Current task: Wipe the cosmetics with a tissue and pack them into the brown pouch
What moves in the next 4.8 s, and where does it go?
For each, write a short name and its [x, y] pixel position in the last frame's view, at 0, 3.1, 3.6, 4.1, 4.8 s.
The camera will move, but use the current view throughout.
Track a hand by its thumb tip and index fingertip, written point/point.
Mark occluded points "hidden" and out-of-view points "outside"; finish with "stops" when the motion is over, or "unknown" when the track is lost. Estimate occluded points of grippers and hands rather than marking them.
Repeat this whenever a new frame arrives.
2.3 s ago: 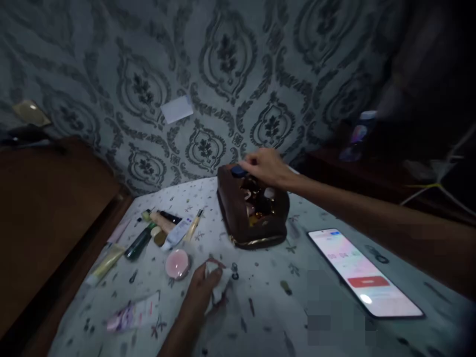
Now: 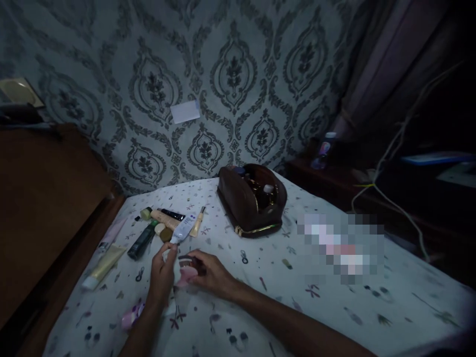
white tissue: [173, 270] hidden hidden [248, 289] [260, 279]
round pink jar: [187, 272] [245, 255] [241, 254] [266, 211] [244, 177]
right hand: [187, 282]/[184, 265] [242, 287]/[232, 236] [232, 276]/[230, 234] [257, 225]/[262, 193] [249, 186]/[242, 174]

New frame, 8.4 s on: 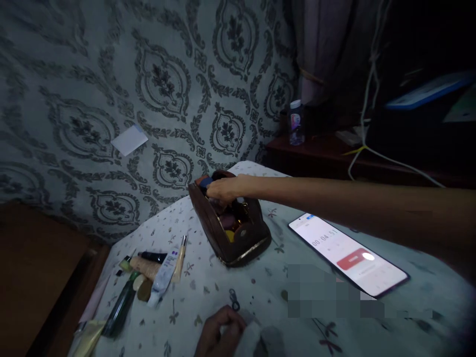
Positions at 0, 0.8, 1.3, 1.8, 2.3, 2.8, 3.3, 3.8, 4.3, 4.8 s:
white tissue: hidden [249, 348] [247, 346] outside outside [110, 332] [110, 353] [178, 355] [194, 338] [186, 344]
dark green bottle: [121, 306] [121, 306] [121, 306] [121, 306] [121, 306] [120, 311] [119, 317] [186, 325] outside [180, 330]
right hand: [224, 208]/[216, 204] [224, 204]/[215, 203] [229, 220]/[233, 215] [231, 229]/[244, 238] [201, 356]/outside outside outside/[165, 350] [172, 343]/[178, 335] [192, 343]/[184, 321] outside/[181, 341]

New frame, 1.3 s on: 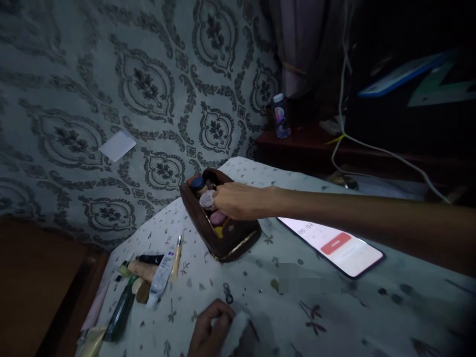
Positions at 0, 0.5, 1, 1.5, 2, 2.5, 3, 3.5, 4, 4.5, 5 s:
white tissue: [239, 335] [237, 355] outside [111, 335] [110, 354] [174, 350] [189, 333] [183, 339] outside outside [151, 342]
dark green bottle: [120, 311] [120, 311] [120, 311] [120, 315] [119, 318] [182, 321] outside [177, 327] [164, 342] [153, 338] [164, 304]
left hand: [227, 310]/[232, 325] [235, 313]/[237, 324] outside [112, 317]/[110, 308] outside/[109, 325] outside/[167, 319] [184, 335]/[180, 325] [180, 355]/[169, 341] outside/[152, 348] [136, 336]/[131, 350] [159, 325]/[156, 326]
right hand: [218, 217]/[221, 212] [216, 225]/[229, 233] [195, 349]/outside outside outside/[163, 346] [167, 339]/[174, 331] [188, 338]/[181, 317] [166, 353]/[177, 336] [160, 336]/[178, 324] [166, 324]/[177, 317] [173, 309]/[187, 295]

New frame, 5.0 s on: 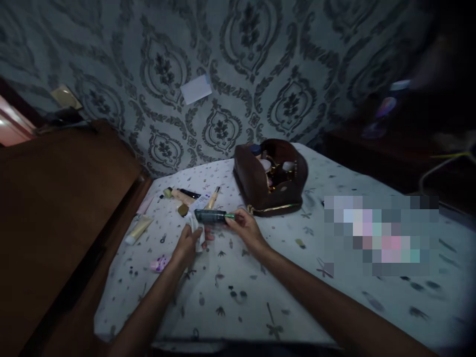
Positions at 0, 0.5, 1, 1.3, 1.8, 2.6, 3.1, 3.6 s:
white tissue: [196, 233] [181, 226] [167, 219] [220, 218] [226, 219] [207, 214] [218, 221] [204, 220]
pale yellow tube with white cap: [138, 230] [154, 223] [171, 215] [211, 207] [220, 226] [219, 219] [222, 216] [221, 222]
left hand: [204, 227]/[200, 227] [140, 230]/[142, 221] [173, 221]/[174, 218] [217, 230]/[216, 207] [222, 228]/[221, 209] [211, 209]/[212, 210] [224, 229]/[217, 228] [214, 218]/[220, 230]
right hand: [225, 219]/[231, 219] [224, 229]/[223, 225] [216, 227]/[213, 223] [220, 222]/[214, 219] [220, 222]/[216, 219] [220, 221]/[218, 212] stops

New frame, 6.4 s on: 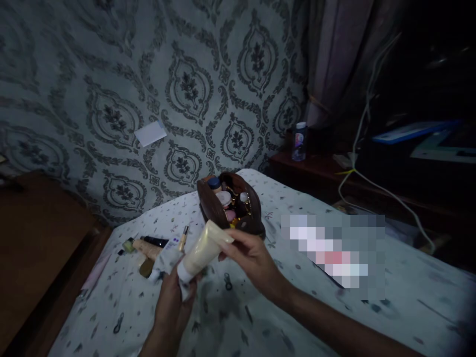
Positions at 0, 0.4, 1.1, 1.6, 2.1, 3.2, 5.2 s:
white tissue: [184, 288] [222, 224] [216, 232] [218, 233] [219, 233] [169, 247] [172, 289]
dark green bottle: [179, 269] [179, 269] [179, 269] [179, 269] [179, 269] [179, 269] [188, 262]
pale yellow tube with white cap: [202, 251] [242, 173] [210, 178] hidden hidden hidden hidden
left hand: [188, 257]/[188, 259] [202, 223]/[227, 206] [200, 239]/[219, 207] [200, 239]/[220, 207] [200, 241]/[220, 206] [164, 255]/[176, 242] [155, 260]/[177, 265]
right hand: [219, 241]/[212, 242] [252, 166]/[249, 169] [212, 178]/[211, 178] [217, 189]/[214, 189] [222, 200]/[218, 201] [225, 192]/[223, 195] [201, 282]/[198, 277]

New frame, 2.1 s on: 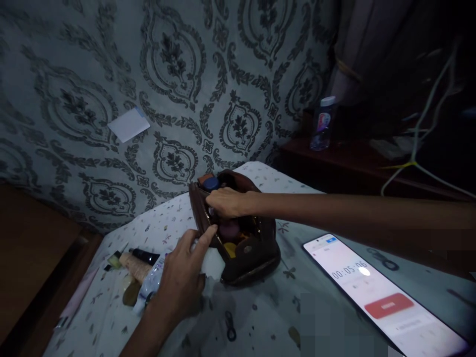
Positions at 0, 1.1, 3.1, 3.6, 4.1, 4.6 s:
white tissue: [213, 265] [143, 288] outside [197, 258] [199, 262] [198, 263]
dark green bottle: [175, 311] [175, 311] [156, 330] [235, 205] [229, 198] [213, 210]
left hand: [188, 275]/[214, 226] [136, 302]/[154, 279] [121, 314]/[154, 316] [176, 262]/[208, 224] [180, 268]/[211, 227] [181, 271]/[210, 229]
right hand: [219, 211]/[215, 210] [220, 206]/[218, 208] outside [258, 193]/[254, 185] [230, 173]/[234, 172] [211, 198]/[208, 192]

